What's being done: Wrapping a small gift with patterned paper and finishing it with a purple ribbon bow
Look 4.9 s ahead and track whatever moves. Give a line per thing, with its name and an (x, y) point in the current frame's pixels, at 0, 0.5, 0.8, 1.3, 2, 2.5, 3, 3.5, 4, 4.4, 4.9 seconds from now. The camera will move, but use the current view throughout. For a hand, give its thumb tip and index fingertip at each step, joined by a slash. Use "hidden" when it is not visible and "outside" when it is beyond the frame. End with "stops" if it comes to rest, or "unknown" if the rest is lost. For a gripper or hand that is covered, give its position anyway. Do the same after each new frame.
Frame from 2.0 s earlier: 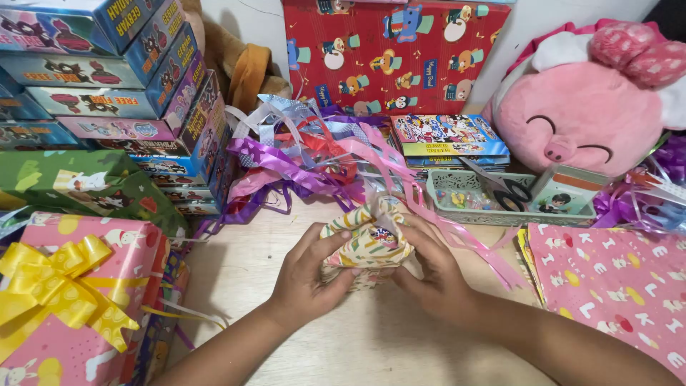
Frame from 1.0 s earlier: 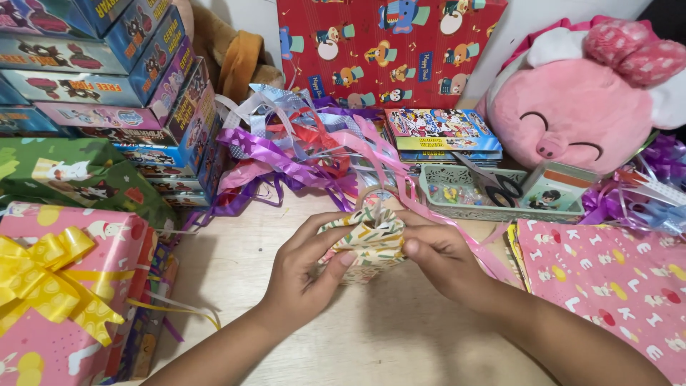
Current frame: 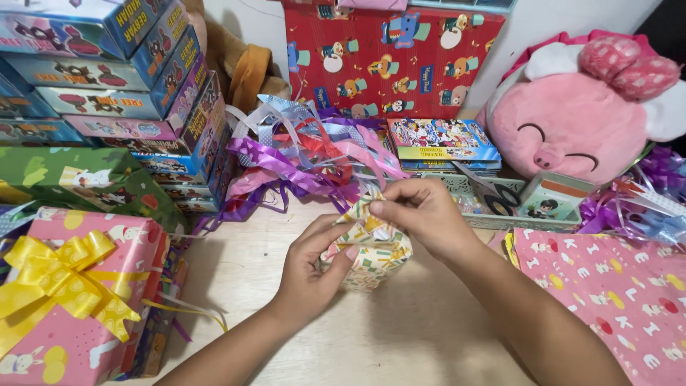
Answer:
small gift in patterned paper: (370, 249) (369, 251) (368, 248) (365, 248) (364, 264) (364, 247) (365, 248) stops
left hand: (354, 246)/(363, 223) (355, 253)/(361, 230) (351, 250)/(360, 228) (335, 249)/(354, 217) (354, 259)/(354, 243) (355, 226)/(358, 208) (363, 231)/(362, 221) (360, 238)/(364, 241) (360, 241)/(363, 240) (359, 251)/(361, 240) (367, 244)/(353, 231)
right hand: (369, 207)/(376, 212) (360, 202)/(379, 226) (396, 199)/(367, 204) (382, 240)/(371, 227) (376, 253)/(374, 246) (377, 242)/(372, 208) (378, 236)/(371, 219) (382, 240)/(370, 244) (381, 240)/(369, 241) (384, 245)/(369, 243) (374, 248)/(378, 241)

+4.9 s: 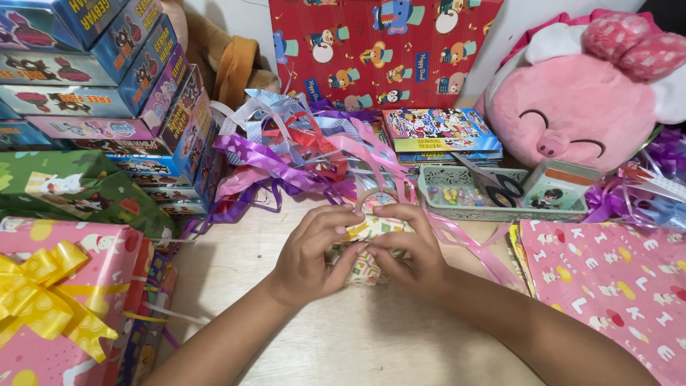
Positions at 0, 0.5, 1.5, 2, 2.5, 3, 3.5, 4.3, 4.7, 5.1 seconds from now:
left hand: (364, 244)/(348, 231) (361, 236)/(340, 215) (368, 250)/(352, 234) (371, 261)/(359, 245) (368, 250)/(358, 237) (367, 251)/(357, 237) (371, 255)/(361, 246) (369, 252)/(357, 243) (370, 254)/(362, 246) (373, 256)/(362, 249)
right hand: (372, 248)/(376, 240) (368, 240)/(391, 204) (394, 230)/(383, 229) (391, 226)/(388, 230) (398, 234)/(388, 232) (395, 227)/(391, 233) (395, 222)/(389, 229) (392, 229)/(376, 208) (383, 227)/(377, 228) (387, 223)/(379, 225)

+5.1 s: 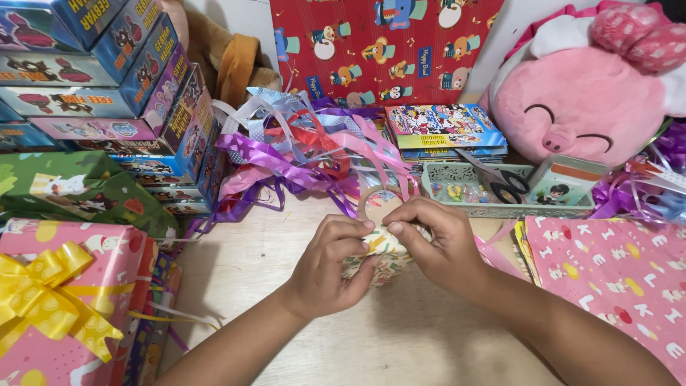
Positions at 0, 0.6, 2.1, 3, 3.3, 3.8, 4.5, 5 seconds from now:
left hand: (377, 256)/(366, 249) (378, 255)/(368, 249) (362, 240)/(350, 230) (358, 239)/(362, 221) (358, 243)/(365, 215) (365, 245)/(369, 237) (360, 241)/(371, 230) (363, 240)/(370, 228)
right hand: (391, 223)/(382, 225) (395, 216)/(390, 224) (446, 186)/(468, 179) (451, 167)/(441, 158) (450, 165)/(443, 154) (449, 166)/(436, 157) (456, 183)/(432, 152) (413, 202)/(379, 196)

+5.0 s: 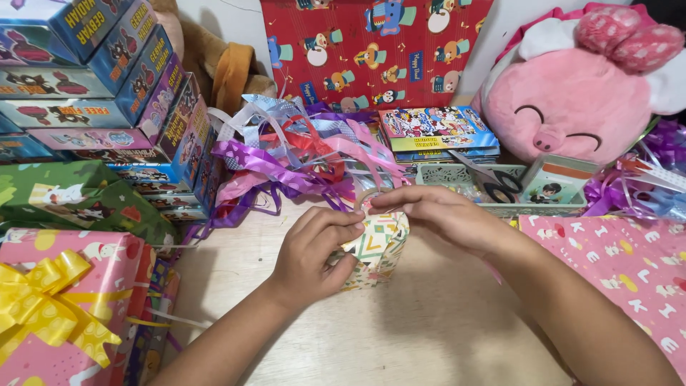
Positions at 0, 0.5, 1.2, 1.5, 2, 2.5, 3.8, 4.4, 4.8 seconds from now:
small gift in patterned paper: (374, 250) (373, 249) (368, 255) (364, 258) (366, 256) (364, 256) (357, 315) stops
roll of clear tape: (376, 207) (376, 207) (376, 207) (376, 207) (376, 207) (376, 207) (374, 212) (381, 211) (359, 209)
left hand: (358, 243)/(364, 231) (353, 243)/(359, 233) (359, 241)/(361, 235) (354, 242)/(354, 235) (350, 246)/(352, 247) (351, 245)/(342, 242) (338, 265)/(336, 258) (338, 264)/(339, 245) (337, 264)/(336, 244)
right hand: (406, 204)/(373, 199) (407, 226)/(367, 204) (389, 240)/(369, 214) (386, 238)/(371, 225) (393, 241)/(368, 241) (368, 242)/(370, 229) (378, 244)/(375, 228) (403, 227)/(400, 220) (386, 226)/(380, 219)

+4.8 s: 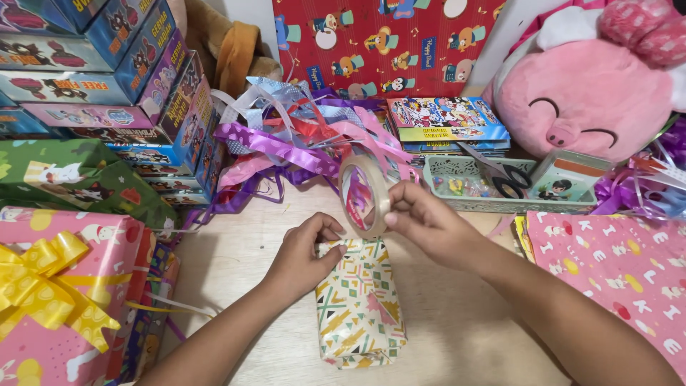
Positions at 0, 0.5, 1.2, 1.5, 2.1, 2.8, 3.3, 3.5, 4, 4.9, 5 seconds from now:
roll of clear tape: (364, 197) (348, 241) (355, 248) (356, 247) (355, 242) (355, 240) (356, 240) (354, 241) (351, 243) stops
black-handled scissors: (499, 174) (499, 174) (499, 174) (499, 174) (499, 173) (498, 173) (490, 169) (487, 171) (491, 174) (498, 167) (494, 155)
left hand: (340, 253)/(340, 233) (333, 234)/(335, 229) (353, 223)/(359, 220) (348, 215)/(349, 215) (351, 241)/(357, 213) (345, 236)/(346, 208) stops
right hand: (392, 216)/(386, 208) (353, 283)/(364, 282) (358, 284)/(361, 280) (358, 279)/(356, 276) (358, 266)/(356, 271) (527, 180)/(499, 171) (513, 192)/(490, 157) (513, 195)/(491, 157) (510, 189)/(495, 172) (512, 174)/(506, 172) (505, 165)/(504, 167)

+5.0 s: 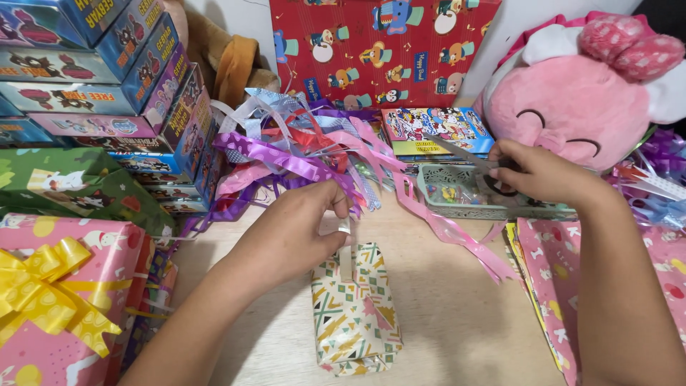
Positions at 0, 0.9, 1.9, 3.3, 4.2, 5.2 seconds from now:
black-handled scissors: (485, 163) (432, 200) (440, 224) (425, 233) (444, 218) (508, 191)
left hand: (343, 239)/(343, 217) (342, 237)/(341, 216) (348, 238)/(346, 217) (351, 242)/(351, 217) (351, 246)/(350, 200) (358, 248)/(357, 206)
right hand: (495, 173)/(494, 175) (472, 215)/(444, 209) (480, 240)/(432, 223) (462, 249)/(422, 237) (491, 236)/(445, 217) (409, 225)/(388, 186)

